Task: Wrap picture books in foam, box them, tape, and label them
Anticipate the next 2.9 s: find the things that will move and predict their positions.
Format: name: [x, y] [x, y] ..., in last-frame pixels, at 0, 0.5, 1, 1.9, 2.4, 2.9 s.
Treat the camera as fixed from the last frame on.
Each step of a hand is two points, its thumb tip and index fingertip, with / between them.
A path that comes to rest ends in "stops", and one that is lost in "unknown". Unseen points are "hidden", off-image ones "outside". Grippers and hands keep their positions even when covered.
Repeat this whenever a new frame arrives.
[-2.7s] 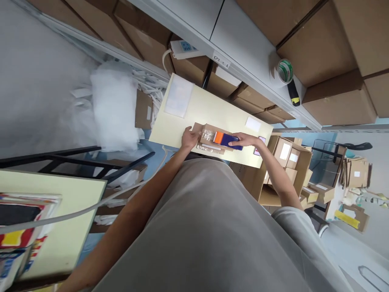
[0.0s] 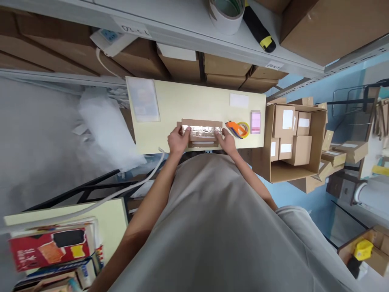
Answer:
small brown cardboard box: [202, 133] [200, 134] [195, 130] [193, 127] [187, 123] [189, 122]
left hand: [188, 128]/[184, 127] [186, 130]/[189, 130] [177, 139]/[178, 131] unknown

